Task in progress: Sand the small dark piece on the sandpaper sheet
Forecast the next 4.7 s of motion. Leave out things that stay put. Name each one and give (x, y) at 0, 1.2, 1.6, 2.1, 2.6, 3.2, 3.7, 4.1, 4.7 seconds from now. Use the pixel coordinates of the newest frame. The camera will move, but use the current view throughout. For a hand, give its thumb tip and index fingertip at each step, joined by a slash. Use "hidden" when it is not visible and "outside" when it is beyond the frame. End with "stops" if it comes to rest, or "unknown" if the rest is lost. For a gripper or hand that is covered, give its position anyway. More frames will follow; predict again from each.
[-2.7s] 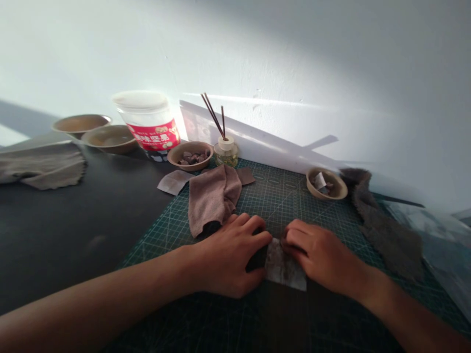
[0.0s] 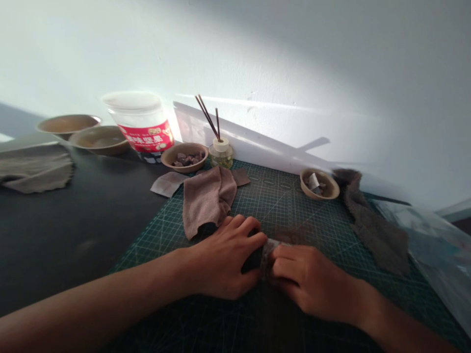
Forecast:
small dark piece: hidden (275, 260) (278, 251) (282, 241) (274, 268) (278, 251) (281, 238) (284, 243) (284, 237)
left hand: (257, 274)/(265, 251) (258, 274)/(265, 250) (258, 275)/(264, 251) (258, 274)/(267, 248) (258, 274)/(267, 250) (258, 274)/(267, 250) (258, 273)/(267, 250) (257, 273)/(266, 249) (272, 255)/(263, 245)
right hand: (283, 268)/(283, 277) (279, 266)/(280, 275) (276, 266)/(278, 275) (287, 257)/(286, 265) (288, 267)/(288, 277) (289, 267)/(291, 277) (290, 255)/(289, 265) (289, 260)/(288, 269) (285, 245)/(287, 245)

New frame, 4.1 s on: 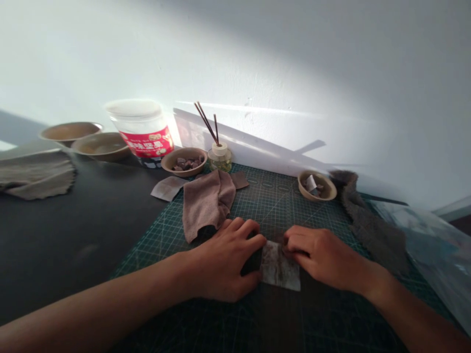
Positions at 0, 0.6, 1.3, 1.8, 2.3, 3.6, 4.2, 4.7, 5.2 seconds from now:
small dark piece: (283, 246) (282, 240) (302, 236) (301, 240) (301, 245) (296, 253) (294, 258) (300, 269) (306, 281)
left hand: (257, 276)/(265, 252) (271, 258)/(263, 248) (277, 243)/(274, 225) (291, 268)/(292, 246) (293, 266)/(294, 246) (290, 276)/(292, 255) (291, 281)/(294, 262) (304, 280)/(302, 258) (275, 276)/(278, 246)
right hand: (288, 263)/(287, 272) (284, 248)/(286, 248) (310, 235)/(299, 220) unknown

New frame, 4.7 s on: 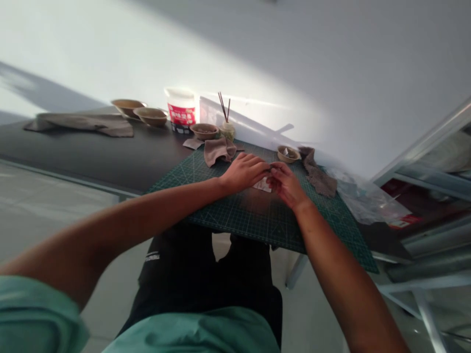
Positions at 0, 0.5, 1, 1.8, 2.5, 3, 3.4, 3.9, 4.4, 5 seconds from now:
small dark piece: (267, 175) (269, 179) (263, 180) (255, 181) (251, 185) (262, 181) (254, 187) (261, 177) (252, 182) (253, 189)
left hand: (267, 174)/(268, 170) (254, 182)/(257, 174) (253, 184)/(255, 179) (247, 185)/(253, 178) stops

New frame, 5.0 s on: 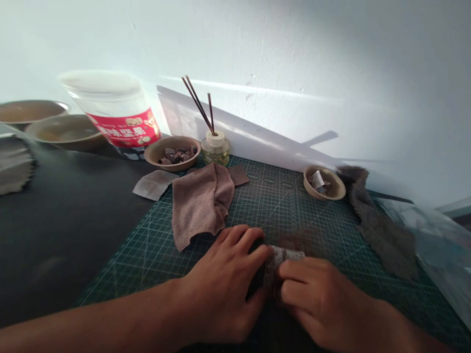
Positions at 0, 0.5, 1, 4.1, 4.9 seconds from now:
small dark piece: (277, 290) (292, 254) (277, 274) hidden hidden
left hand: (261, 289)/(272, 259) (260, 288)/(273, 258) (260, 287)/(273, 258) (248, 257)/(264, 248) (255, 270)/(270, 250)
right hand: (295, 281)/(293, 294) (294, 268)/(296, 280) (295, 274)/(294, 283) unknown

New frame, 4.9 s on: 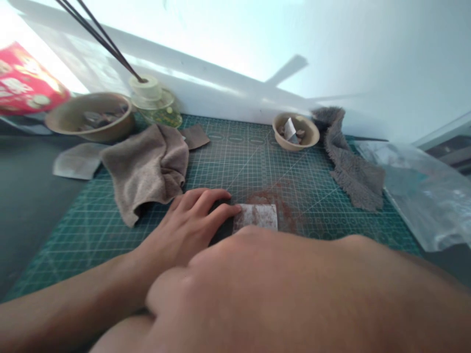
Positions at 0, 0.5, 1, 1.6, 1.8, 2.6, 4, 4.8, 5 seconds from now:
small dark piece: hidden (240, 225) (244, 230) (246, 233) (261, 222) (248, 216) (258, 220) (245, 222) (256, 234)
left hand: (223, 231)/(238, 211) (233, 241)/(237, 215) (234, 242)/(240, 213) (233, 242)/(241, 213) (233, 242)/(240, 213) (232, 241)/(241, 214) (228, 245)/(240, 218) stops

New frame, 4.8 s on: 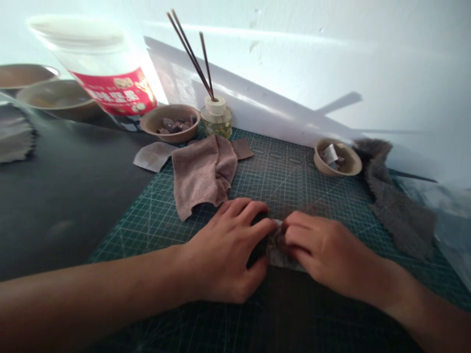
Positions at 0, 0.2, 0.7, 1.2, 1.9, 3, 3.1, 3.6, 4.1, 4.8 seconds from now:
small dark piece: (281, 238) (291, 253) (297, 225) (279, 244) (291, 223) (289, 254) (279, 239) (292, 253) (293, 223) (289, 245)
right hand: (295, 240)/(296, 250) (297, 245)/(301, 257) (298, 242)/(302, 254) (295, 244)/(298, 255) (298, 241)/(301, 255) (296, 248)/(298, 260) (296, 241)/(296, 252) (295, 249)/(297, 261) (297, 243)/(299, 254) (292, 247)/(292, 257)

